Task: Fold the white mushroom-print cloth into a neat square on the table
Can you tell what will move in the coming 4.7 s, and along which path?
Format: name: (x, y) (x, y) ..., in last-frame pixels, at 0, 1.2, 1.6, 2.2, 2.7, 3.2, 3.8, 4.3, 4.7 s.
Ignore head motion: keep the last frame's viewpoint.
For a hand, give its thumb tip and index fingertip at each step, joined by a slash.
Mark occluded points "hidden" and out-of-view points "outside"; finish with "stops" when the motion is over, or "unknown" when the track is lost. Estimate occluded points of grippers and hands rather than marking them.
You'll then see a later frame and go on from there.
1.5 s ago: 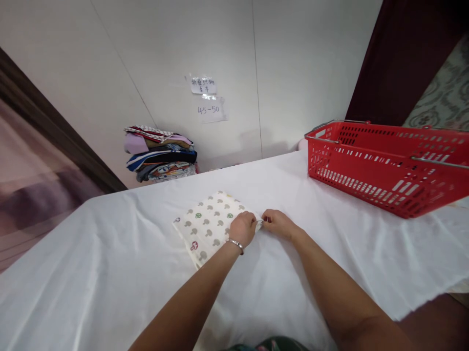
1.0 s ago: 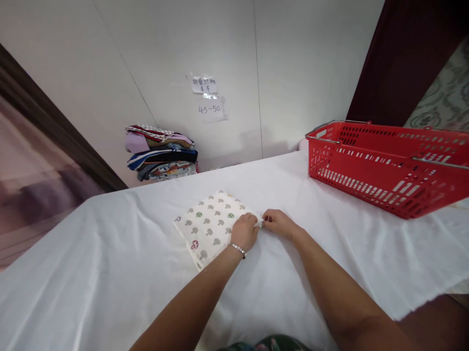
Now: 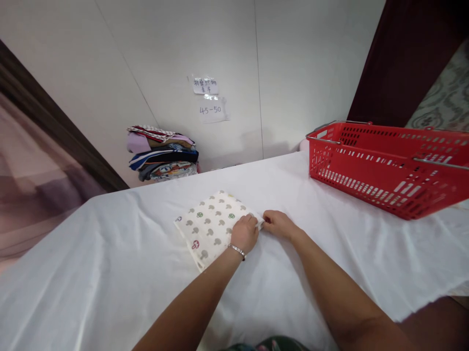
left hand: (255, 227)/(257, 227) (235, 244)/(239, 242) (230, 250)/(235, 248) (228, 256)/(232, 255) (232, 252)/(232, 251) (236, 249)/(234, 246) (236, 251)/(235, 247) (236, 251)/(235, 248) (229, 257)/(229, 258)
right hand: (265, 224)/(266, 225) (265, 225)/(262, 224) (264, 225)/(262, 225) (264, 225)/(260, 224) (263, 226)/(255, 224) (263, 225)/(256, 223) (263, 225)/(256, 223) (259, 226)/(252, 226) (260, 226)/(253, 226)

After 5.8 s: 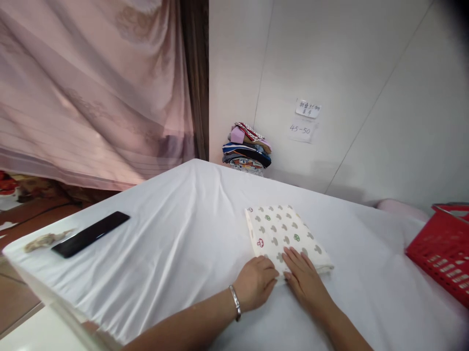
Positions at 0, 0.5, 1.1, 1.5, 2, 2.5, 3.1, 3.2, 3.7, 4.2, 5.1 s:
white mushroom-print cloth: (284, 241) (284, 241) (284, 239) (285, 237) (281, 237) (279, 241) (277, 242) (277, 242) (281, 240) (281, 241) (281, 224)
left hand: (275, 278)/(278, 280) (251, 216)/(244, 210) (252, 212)/(246, 213) (262, 217)/(259, 204) (273, 236)/(269, 221) (273, 237)/(269, 221) (273, 237)/(270, 222) (273, 237)/(270, 221) (267, 229)/(258, 212) unknown
right hand: (286, 273)/(280, 254) (272, 287)/(264, 267) (276, 286)/(263, 270) (277, 286)/(263, 270) (279, 254)/(273, 240) (287, 225)/(289, 216) (282, 215)/(285, 208) (285, 219)/(288, 211) (307, 240)/(305, 229) (304, 235)/(304, 229) (299, 238)/(295, 230)

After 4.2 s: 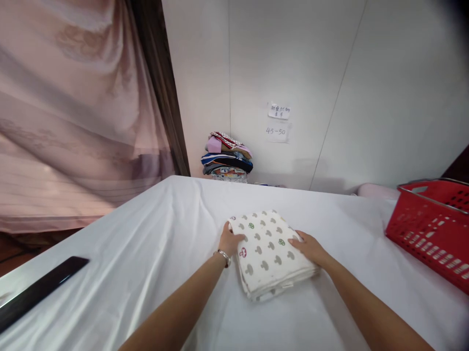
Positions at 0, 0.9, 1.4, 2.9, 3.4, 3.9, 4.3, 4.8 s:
white mushroom-print cloth: (269, 251) (265, 234) stops
right hand: (290, 239)/(291, 233) (285, 245)/(280, 237) (276, 261)/(269, 257) (276, 263)/(268, 256) (276, 262)/(268, 257) stops

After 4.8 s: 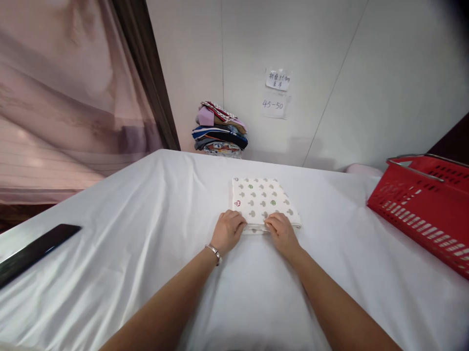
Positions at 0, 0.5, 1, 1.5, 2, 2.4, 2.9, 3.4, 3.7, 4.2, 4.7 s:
left hand: (244, 223)/(245, 227) (246, 227)/(247, 224) (245, 224)/(246, 226) (244, 222)/(244, 225) (245, 222)/(244, 226) (247, 230)/(251, 222) (247, 225)/(248, 224) (247, 224)/(247, 225) (247, 224)/(247, 225) (248, 229)/(253, 223) (253, 230)/(258, 231)

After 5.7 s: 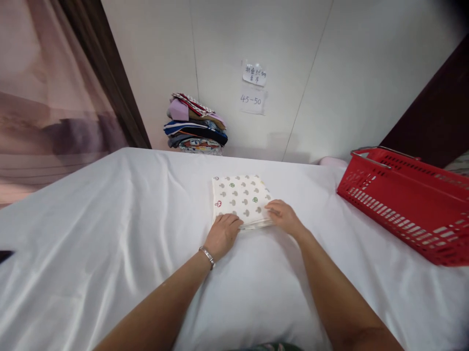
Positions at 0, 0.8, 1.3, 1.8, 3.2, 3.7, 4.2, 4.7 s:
right hand: (269, 214)/(263, 211) (274, 217)/(268, 218) (279, 214)/(275, 219) (275, 221)/(269, 220) (275, 224)/(267, 220) (272, 221)/(267, 218) (275, 226)/(271, 229) (274, 225)/(268, 222)

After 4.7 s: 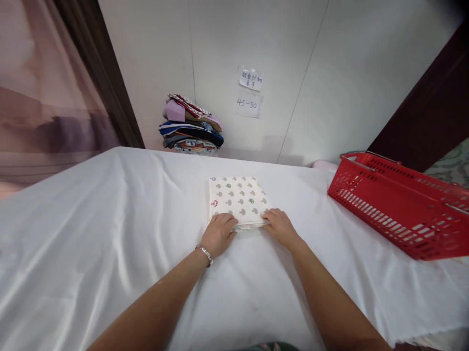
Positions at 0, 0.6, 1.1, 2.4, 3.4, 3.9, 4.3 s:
left hand: (234, 231)/(239, 225) (233, 229)/(235, 226) (235, 229)/(236, 225) (234, 225)/(235, 229) (234, 231)/(235, 231) (226, 221)/(222, 230) (216, 219)/(208, 208)
right hand: (269, 224)/(263, 221) (265, 225)/(261, 221) (258, 222)/(253, 222) (258, 223)/(253, 224) (250, 236)/(240, 224) (256, 225)/(252, 227) (265, 217)/(268, 210)

